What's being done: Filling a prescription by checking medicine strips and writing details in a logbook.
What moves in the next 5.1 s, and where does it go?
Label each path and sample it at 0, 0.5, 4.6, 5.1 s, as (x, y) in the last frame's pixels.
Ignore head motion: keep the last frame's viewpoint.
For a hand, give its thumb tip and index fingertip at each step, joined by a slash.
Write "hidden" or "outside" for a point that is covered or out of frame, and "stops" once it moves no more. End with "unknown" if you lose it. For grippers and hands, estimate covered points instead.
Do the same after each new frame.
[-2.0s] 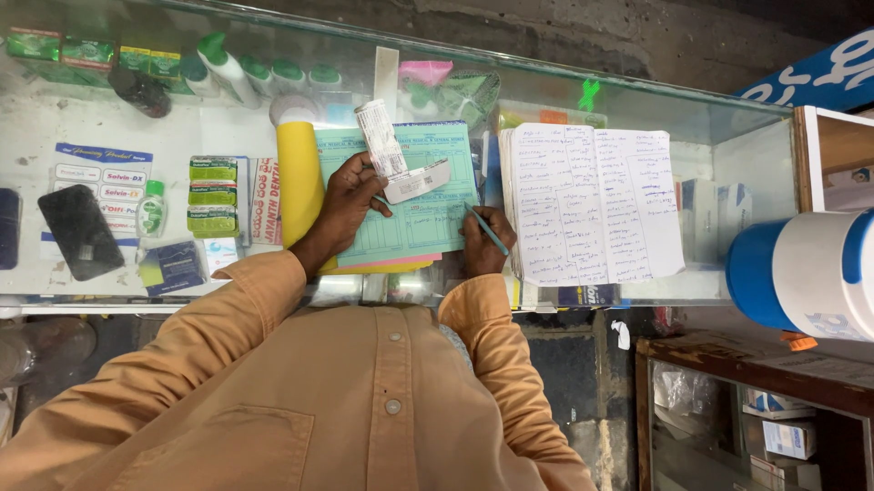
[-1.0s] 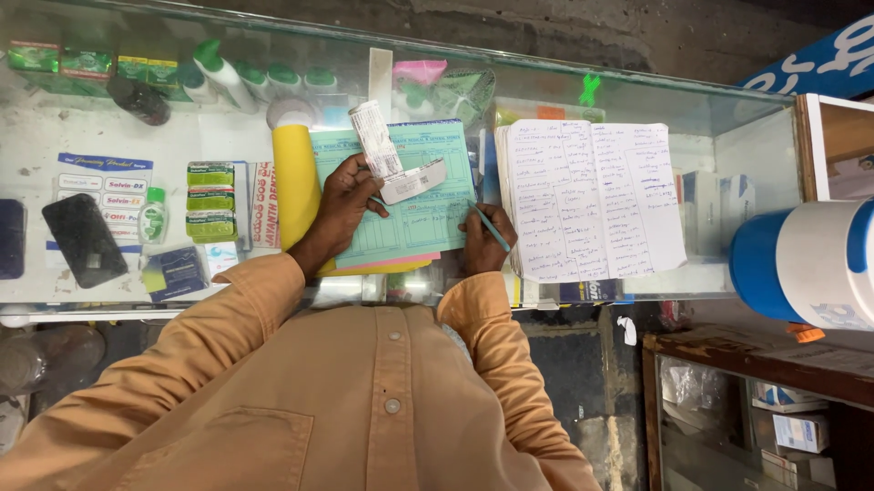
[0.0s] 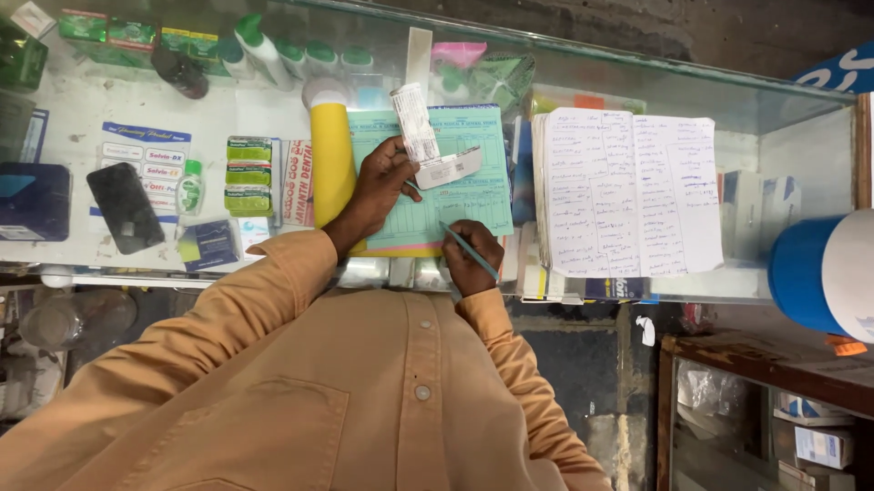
left hand: (418, 164)/(423, 145) (417, 165)/(423, 144) outside outside

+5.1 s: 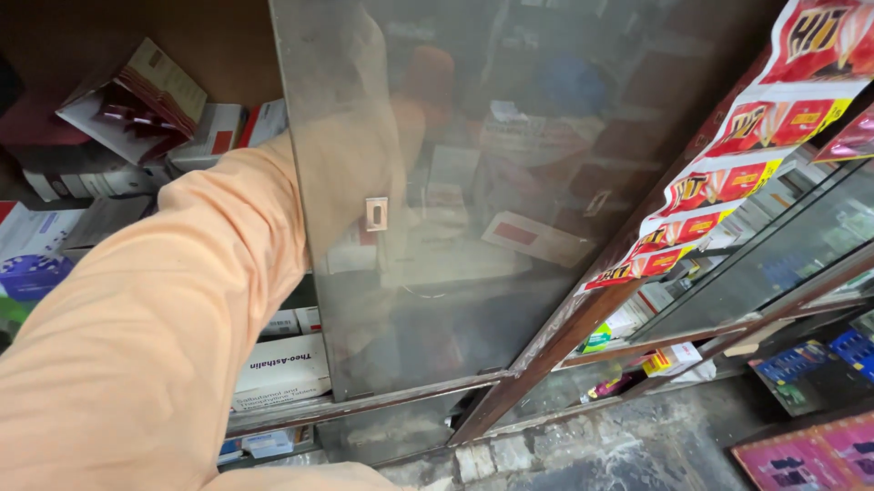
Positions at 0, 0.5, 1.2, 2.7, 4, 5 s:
white medicine box with red stripe: (266, 124) (328, 134) (407, 147) (301, 413) hidden hidden
left hand: (431, 49)/(426, 46) (409, 92)/(397, 92) (326, 181)/(323, 172) outside unknown

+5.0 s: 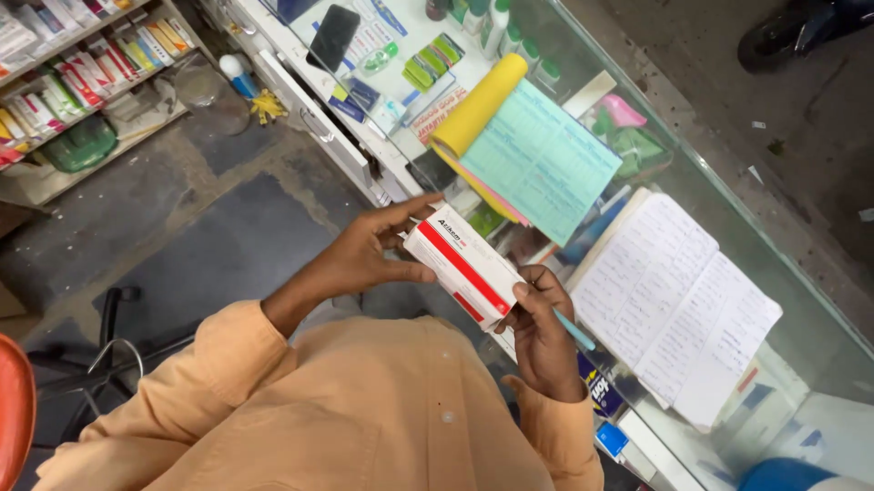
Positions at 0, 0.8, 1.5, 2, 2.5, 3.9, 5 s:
light blue pen: (564, 322) (494, 234) (525, 239) (470, 220) (472, 243) (520, 281) (502, 269)
white medicine box with red stripe: (464, 266) (429, 169) (432, 177) (418, 176) (414, 172) (406, 100) (348, 41)
orange blister strip with white and red back: hidden hidden hidden hidden hidden (506, 204) (461, 155)
left hand: (432, 278)/(444, 207) (418, 214)/(446, 139) (420, 222)/(458, 165) (413, 219)/(455, 148) (398, 205)/(466, 160) (396, 133)/(433, 94) (461, 164)/(465, 147)
right hand: (523, 289)/(513, 279) (484, 190)/(479, 206) (495, 190)/(495, 205) (466, 187)/(476, 189) (445, 213)/(461, 211) (528, 244)/(542, 260) (504, 241)/(509, 237)

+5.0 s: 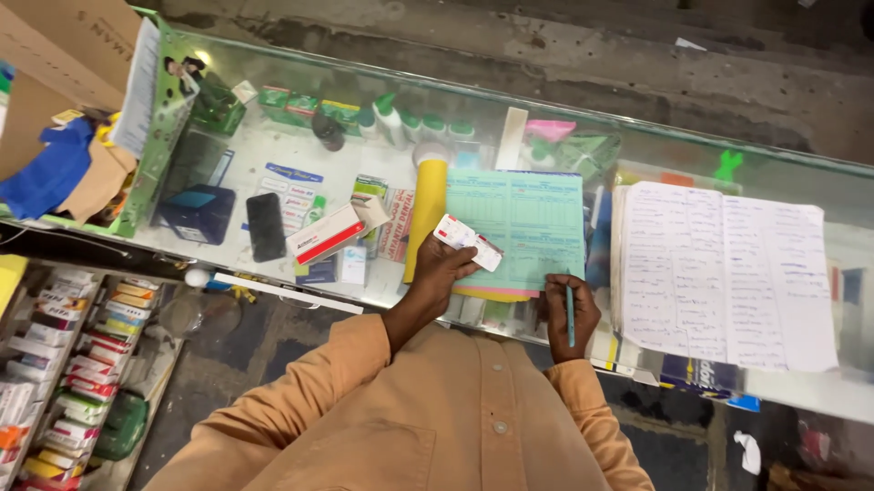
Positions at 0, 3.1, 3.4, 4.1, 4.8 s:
light blue pen: (569, 311) hidden hidden (556, 300) (556, 303)
orange blister strip with white and red back: (468, 243) hidden (496, 237) stops

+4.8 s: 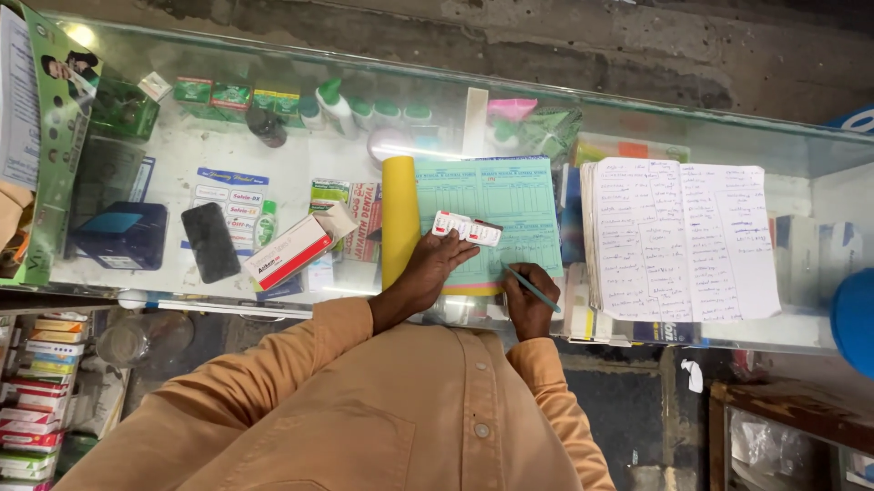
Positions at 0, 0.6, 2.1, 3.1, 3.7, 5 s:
light blue pen: (530, 286) (532, 282) (541, 280) (542, 281) (545, 280) (548, 277)
right hand: (509, 272)/(510, 268) (513, 269)/(515, 265) (520, 265)/(521, 263) (521, 267)/(522, 262) (528, 266)/(527, 263) (528, 266)/(529, 260)

